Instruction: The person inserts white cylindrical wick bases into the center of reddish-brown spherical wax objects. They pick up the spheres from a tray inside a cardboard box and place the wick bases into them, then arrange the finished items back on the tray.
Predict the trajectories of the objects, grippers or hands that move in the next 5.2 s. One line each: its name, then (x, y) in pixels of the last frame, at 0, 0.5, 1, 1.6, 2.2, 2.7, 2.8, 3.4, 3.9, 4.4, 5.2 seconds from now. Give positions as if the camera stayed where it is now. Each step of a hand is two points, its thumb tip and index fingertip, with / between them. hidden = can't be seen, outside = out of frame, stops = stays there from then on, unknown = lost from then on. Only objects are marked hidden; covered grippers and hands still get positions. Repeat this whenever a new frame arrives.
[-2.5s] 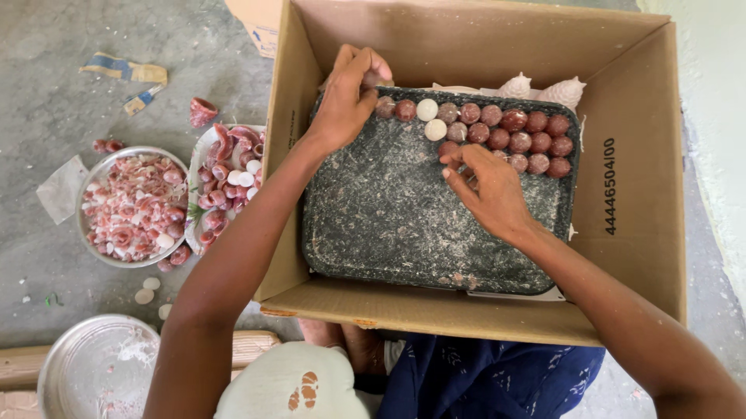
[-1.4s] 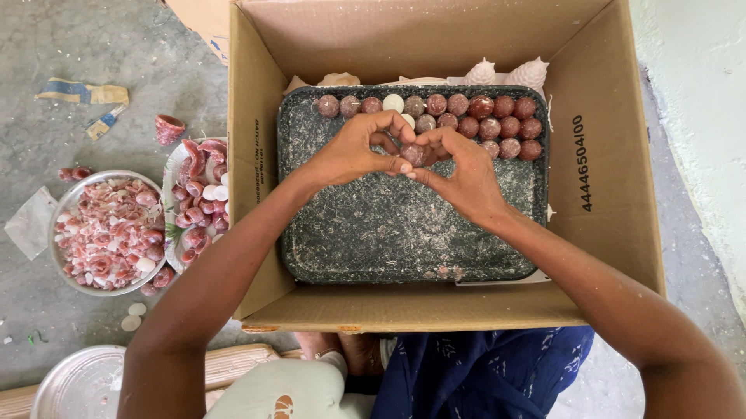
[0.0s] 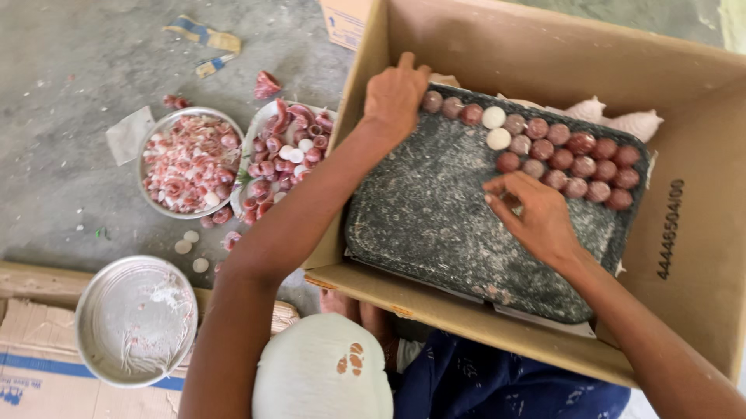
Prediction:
left hand: (408, 99)/(418, 82) (282, 53)/(290, 45) (253, 149)/(268, 139) (261, 146)/(271, 131) (271, 140)/(270, 135) (273, 160)/(271, 145) (272, 151)/(269, 144) (224, 126)/(229, 141) (249, 147)/(248, 161) (262, 177)/(254, 157) (216, 142)/(231, 141)
right hand: (490, 200)/(488, 187) (476, 246)/(472, 231) (469, 243)/(472, 229) (470, 245)/(469, 227) (471, 241)/(470, 224) stops

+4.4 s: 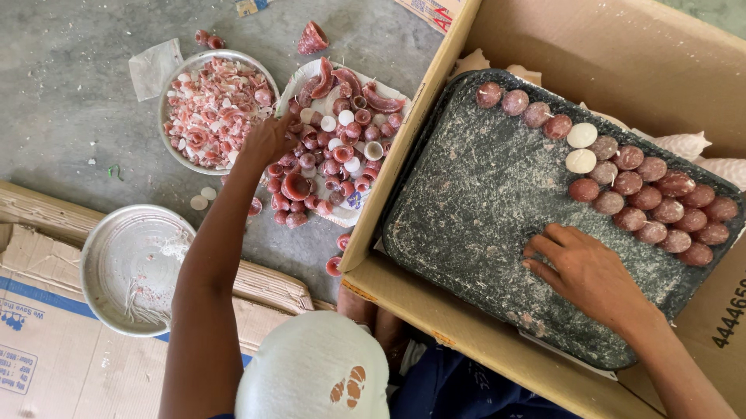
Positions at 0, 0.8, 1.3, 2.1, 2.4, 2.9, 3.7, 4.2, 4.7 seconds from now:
left hand: (296, 143)/(291, 120) (260, 100)/(275, 101) (294, 109)/(291, 115) (290, 102)/(289, 99) (309, 101)/(311, 99) (319, 114)/(313, 113) (270, 112)/(278, 112) (314, 128)/(314, 127) (315, 145)/(311, 136)

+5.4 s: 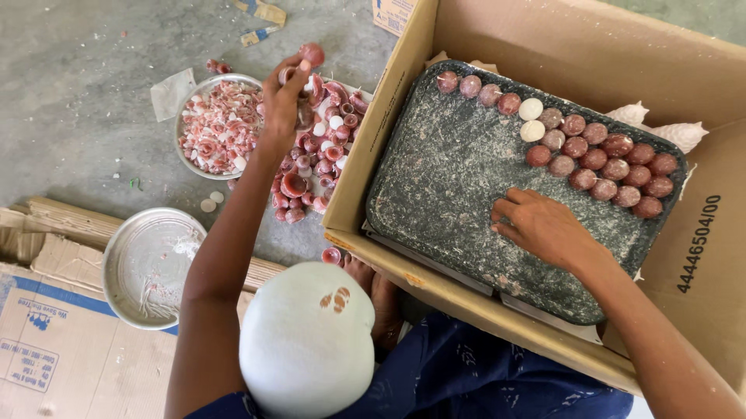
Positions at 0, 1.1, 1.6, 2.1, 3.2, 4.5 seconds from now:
dark red wax ball: (311, 55) (519, 197) (518, 194) (517, 192) hidden hidden
large reddish-brown wax ball: hidden (439, 173) hidden hidden (383, 224) (383, 224)
hollow reddish-brown wax ball: hidden (466, 145) hidden hidden (461, 175) (461, 175)
hollow wax ball with wick: hidden hidden hidden (457, 174) (427, 181) (427, 181)
left hand: (307, 67)/(308, 60) (478, 127)/(475, 146) (466, 188)/(486, 157) (445, 183)/(469, 156) (258, 393)/(251, 374) (301, 278)/(296, 274)
right hand: (495, 230)/(500, 219) (515, 206)/(506, 178) (503, 210)/(513, 182) (512, 205)/(513, 186) (505, 214)/(507, 198) (513, 216)/(511, 201)

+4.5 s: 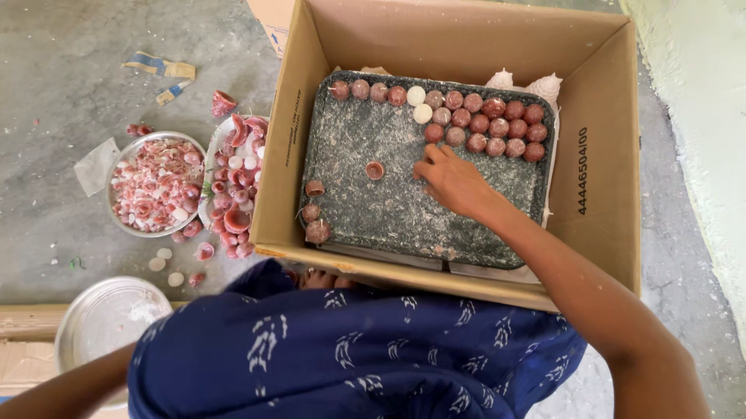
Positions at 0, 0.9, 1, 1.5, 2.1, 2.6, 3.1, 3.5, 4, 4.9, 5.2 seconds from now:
large reddish-brown wax ball: (317, 232) (315, 229) (317, 234) (371, 155) (385, 124) (382, 125) hidden hidden hidden (325, 107) (325, 107)
hollow reddish-brown wax ball: (374, 171) (374, 171) (374, 171) (374, 171) (374, 171) (374, 171) (374, 171) (374, 171) (374, 171) (368, 150) (366, 130)
left hand: (252, 309)/(250, 309) (298, 242)/(326, 224) (298, 242)/(329, 230) (365, 173)/(376, 158) (368, 140)/(378, 110) (377, 145)/(375, 113) (353, 136)/(336, 119) (340, 127)/(326, 101) (345, 119)/(335, 96) (364, 151)/(377, 139) (360, 134)/(360, 117)
right hand: (427, 192)/(420, 179) (421, 182)/(411, 170) (420, 183)/(410, 171) (423, 182)/(412, 173) (430, 184)/(413, 174) (427, 186)/(413, 176) (421, 190)/(411, 176) (419, 192)/(412, 176) (418, 190)/(410, 175) (420, 182)/(404, 164) (419, 186)/(406, 164)

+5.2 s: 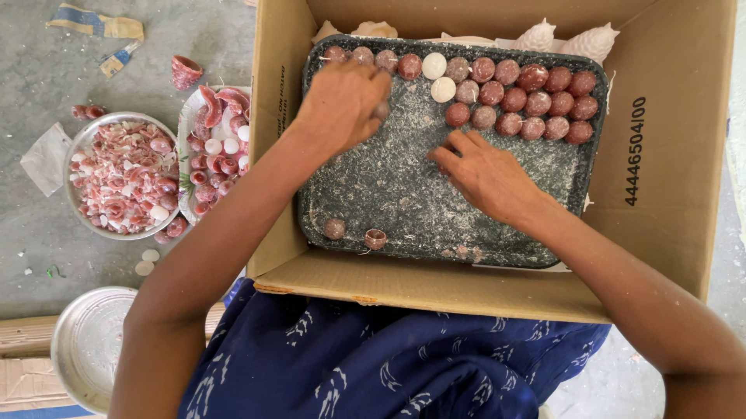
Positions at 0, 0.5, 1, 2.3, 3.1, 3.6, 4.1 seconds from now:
dark red wax ball: hidden hidden (446, 163) (412, 102) (379, 91) (380, 89) (380, 84)
hollow reddish-brown wax ball: (380, 111) hidden hidden hidden hidden hidden (357, 83)
left hand: (372, 116)/(372, 93) (349, 89)/(350, 70) (398, 125)/(400, 106) (423, 118)/(405, 90) (377, 91)/(374, 90) (374, 95)/(384, 62) (397, 205)/(420, 182)
right hand: (451, 182)/(434, 157) (457, 174)/(437, 159) (458, 171)/(445, 152) (472, 172)/(467, 160) (474, 178)/(465, 160) stops

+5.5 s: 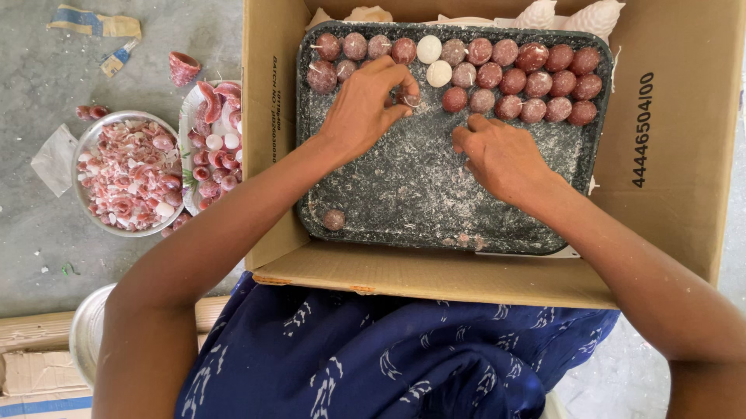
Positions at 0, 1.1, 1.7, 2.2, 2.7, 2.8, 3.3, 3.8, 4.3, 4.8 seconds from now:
hollow wax ball with wick: (407, 99) hidden (398, 73) stops
dusty brown wax ball: (333, 220) (333, 220) (333, 220) hidden hidden hidden hidden (416, 109) (424, 92) (423, 85)
left hand: (407, 111)/(407, 94) (403, 91)/(400, 76) (354, 212)/(366, 179) (346, 208)/(354, 197) (348, 214)/(360, 199) (347, 221)/(360, 203) (402, 132)/(402, 125) (394, 138)/(403, 114) (403, 142)/(409, 117) (400, 136)/(413, 97)

